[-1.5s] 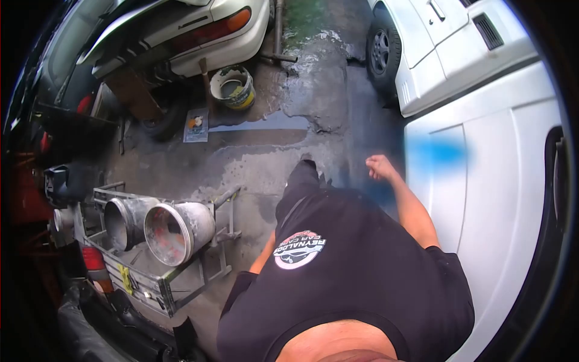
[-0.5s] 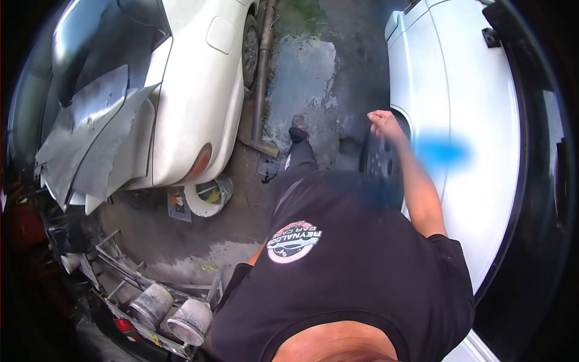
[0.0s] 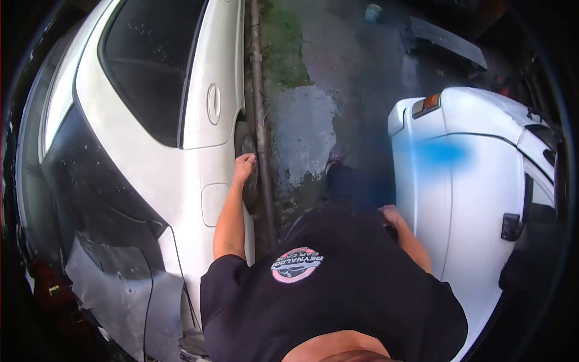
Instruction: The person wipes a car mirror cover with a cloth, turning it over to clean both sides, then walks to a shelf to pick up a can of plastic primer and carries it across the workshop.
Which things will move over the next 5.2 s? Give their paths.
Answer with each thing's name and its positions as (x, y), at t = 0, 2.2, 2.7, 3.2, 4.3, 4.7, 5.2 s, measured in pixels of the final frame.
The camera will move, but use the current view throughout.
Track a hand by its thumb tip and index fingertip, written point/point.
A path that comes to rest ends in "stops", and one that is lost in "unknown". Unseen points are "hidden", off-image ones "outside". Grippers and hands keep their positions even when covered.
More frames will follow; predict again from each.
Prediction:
left hand: (255, 157)/(256, 157) outside outside outside outside outside outside
right hand: (379, 208)/(378, 211) outside outside outside outside outside outside

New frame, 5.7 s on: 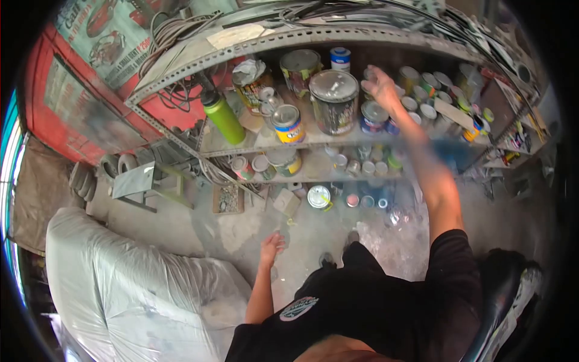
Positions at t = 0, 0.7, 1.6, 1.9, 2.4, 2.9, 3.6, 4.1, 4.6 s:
blue and white plastic primer can: (340, 62) hidden (386, 214) (380, 323) outside outside hidden hidden hidden
left hand: (276, 236)/(280, 237) (291, 246)/(291, 247) (291, 204)/(290, 205) (321, 216)/(321, 217) (338, 315)/(336, 311) outside outside outside unknown
right hand: (364, 84)/(370, 68) (353, 56)/(358, 48) (369, 213)/(431, 200) (363, 321)/(392, 331) outside outside unknown

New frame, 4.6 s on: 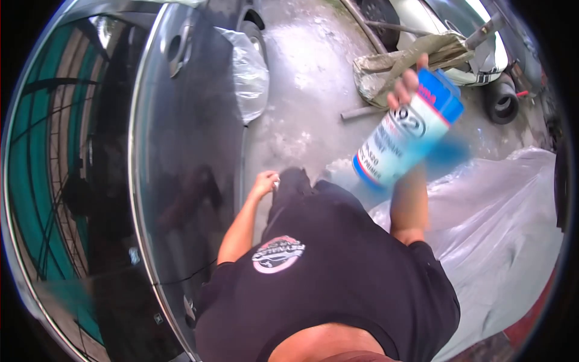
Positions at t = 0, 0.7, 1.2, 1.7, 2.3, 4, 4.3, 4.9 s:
blue and white plastic primer can: (407, 129) outside outside outside outside outside hidden hidden
left hand: (277, 175)/(278, 174) (281, 2)/(281, 5) (269, 0)/(270, 4) outside outside outside outside outside
right hand: (443, 94)/(420, 58) outside outside outside outside outside unknown

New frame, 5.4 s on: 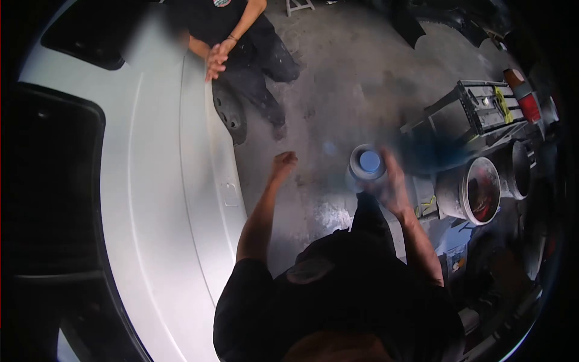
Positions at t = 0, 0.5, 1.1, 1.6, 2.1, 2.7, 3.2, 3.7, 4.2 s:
blue and white plastic primer can: (365, 167) (322, 11) outside outside outside outside (175, 3) (161, 10) (152, 14)
left hand: (293, 158)/(295, 161) (330, 135)/(329, 141) (276, 37)/(278, 38) (264, 11)/(267, 14) (225, 12)/(226, 13) (211, 15)/(213, 15) (180, 25)/(181, 25) (168, 27)/(169, 26) (155, 33)/(156, 33)
right hand: (361, 185)/(380, 145) (328, 19)/(320, 1) outside outside outside outside (176, 3)/(174, 2) (162, 10)/(160, 9) (152, 14)/(151, 13)

